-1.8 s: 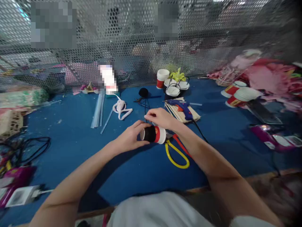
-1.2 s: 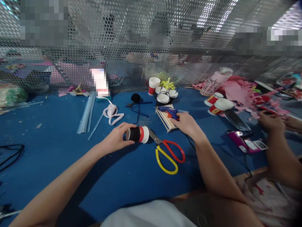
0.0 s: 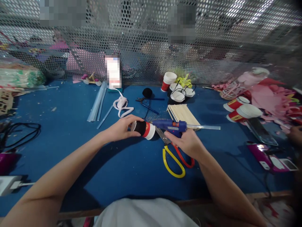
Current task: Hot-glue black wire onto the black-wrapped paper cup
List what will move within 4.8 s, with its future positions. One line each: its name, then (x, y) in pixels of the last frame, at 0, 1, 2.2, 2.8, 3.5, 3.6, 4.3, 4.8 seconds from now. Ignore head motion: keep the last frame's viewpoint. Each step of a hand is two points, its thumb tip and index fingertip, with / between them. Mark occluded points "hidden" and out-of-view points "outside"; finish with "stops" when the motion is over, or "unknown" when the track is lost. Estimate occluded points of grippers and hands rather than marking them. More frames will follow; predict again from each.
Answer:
blue hot glue gun: (171, 126) (170, 131) (170, 134) (170, 131) (170, 129) (169, 128) (170, 129) (170, 133)
right hand: (166, 132)/(166, 134) (172, 139)/(164, 137) (172, 140)/(163, 139) (175, 137)/(165, 135) (171, 136)/(165, 134) (166, 135)/(166, 133) (167, 137)/(166, 134) (170, 139)/(164, 137)

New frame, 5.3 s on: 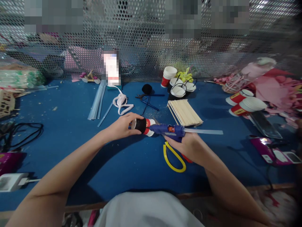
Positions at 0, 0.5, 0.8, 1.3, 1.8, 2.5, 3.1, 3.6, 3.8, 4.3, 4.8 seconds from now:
red and white paper cup wrapped in black: (143, 126) (145, 124) (146, 125) (148, 127) (151, 139) (152, 140) (152, 144) (149, 133) (150, 136) (153, 137) (155, 138)
blue hot glue gun: (169, 131) (190, 111) (189, 104) (184, 107) (201, 120) stops
black wire strand: (146, 110) (146, 110) (146, 110) (146, 110) (146, 119) (148, 118) (151, 123) (158, 120) (158, 121) (155, 122) (156, 118)
left hand: (141, 132)/(144, 119) (141, 131)/(143, 116) (142, 132)/(145, 117) (143, 134)/(146, 119) (144, 147)/(150, 128) (145, 147)/(153, 131) (146, 152)/(154, 135) (143, 142)/(145, 122) (145, 145)/(146, 124) (146, 149)/(151, 127) (146, 148)/(153, 130)
right hand: (173, 137)/(164, 136) (183, 119)/(184, 118) (187, 108)/(193, 112) (189, 109)/(193, 108) (147, 120)/(142, 121) (149, 111)/(149, 124) (148, 120)/(144, 122) (161, 107)/(162, 112) (160, 108)/(162, 114) (152, 114)/(158, 121) (151, 118)/(158, 123)

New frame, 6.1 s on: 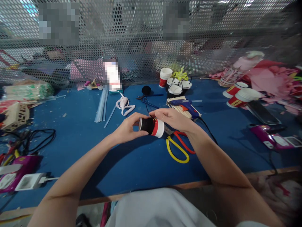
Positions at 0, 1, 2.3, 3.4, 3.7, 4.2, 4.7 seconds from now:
red and white paper cup wrapped in black: (152, 127) (151, 130) (146, 125) (145, 124) (145, 124) (145, 125) (145, 126)
blue hot glue gun: (186, 105) hidden (172, 114) (168, 122) (168, 124) (169, 121) (169, 121)
black wire strand: (149, 113) (143, 109) stops
left hand: (148, 133)/(149, 119) (147, 136)/(150, 122) (142, 132)/(146, 119) stops
right hand: (155, 113)/(148, 115) (172, 99)/(171, 104) (169, 123)/(167, 123) (168, 128)/(167, 129) (168, 130)/(167, 132) (168, 128)/(166, 128) (171, 128)/(165, 129)

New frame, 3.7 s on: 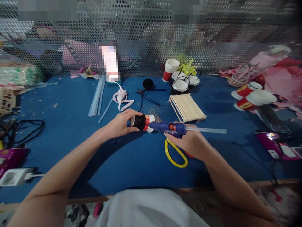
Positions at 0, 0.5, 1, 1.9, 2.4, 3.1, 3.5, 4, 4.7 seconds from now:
blue hot glue gun: (170, 128) (171, 124) (171, 123) (172, 121) (172, 120) (171, 119) (172, 121) (173, 125) (172, 125)
right hand: (168, 132)/(167, 134) (169, 131)/(166, 129) (172, 130)/(165, 129) (170, 129)/(166, 128) (168, 127)/(169, 128) (165, 125)/(169, 129) (172, 129)/(165, 128) (172, 131)/(166, 130) (171, 132)/(166, 131)

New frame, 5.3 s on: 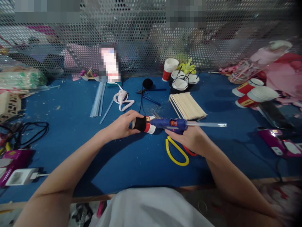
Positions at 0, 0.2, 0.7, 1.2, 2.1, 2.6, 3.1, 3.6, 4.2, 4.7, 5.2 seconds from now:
red and white paper cup wrapped in black: (144, 124) (144, 124) (144, 123) (145, 123) (146, 127) (151, 146) (147, 142) (149, 146) (151, 147) (151, 148) (152, 149)
blue hot glue gun: (171, 124) (171, 125) (170, 127) (175, 124) (184, 101) (190, 107) stops
black wire strand: (141, 106) (141, 106) (141, 106) (141, 106) (141, 106) (144, 116) (156, 122) (154, 123) (153, 124) stops
left hand: (139, 131)/(144, 118) (140, 131)/(144, 118) (140, 131)/(144, 117) (140, 131)/(144, 117) (141, 135)/(146, 119) (145, 154)/(151, 137) (143, 153)/(143, 131) (144, 155)/(146, 136) (146, 157)/(147, 137) (146, 158)/(148, 138) (148, 159)/(149, 139)
right hand: (171, 130)/(166, 131) (172, 131)/(166, 131) (168, 133)/(171, 134) (171, 130)/(170, 129) (186, 103)/(190, 102) (140, 130)/(140, 133) (153, 127)/(155, 130) (152, 125)/(157, 127) (150, 126)/(153, 128) stops

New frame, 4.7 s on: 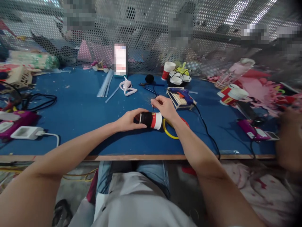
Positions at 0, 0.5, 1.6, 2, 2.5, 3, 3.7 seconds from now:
right hand: (151, 100)/(154, 105) (151, 98)/(153, 104) (148, 105)/(152, 110) stops

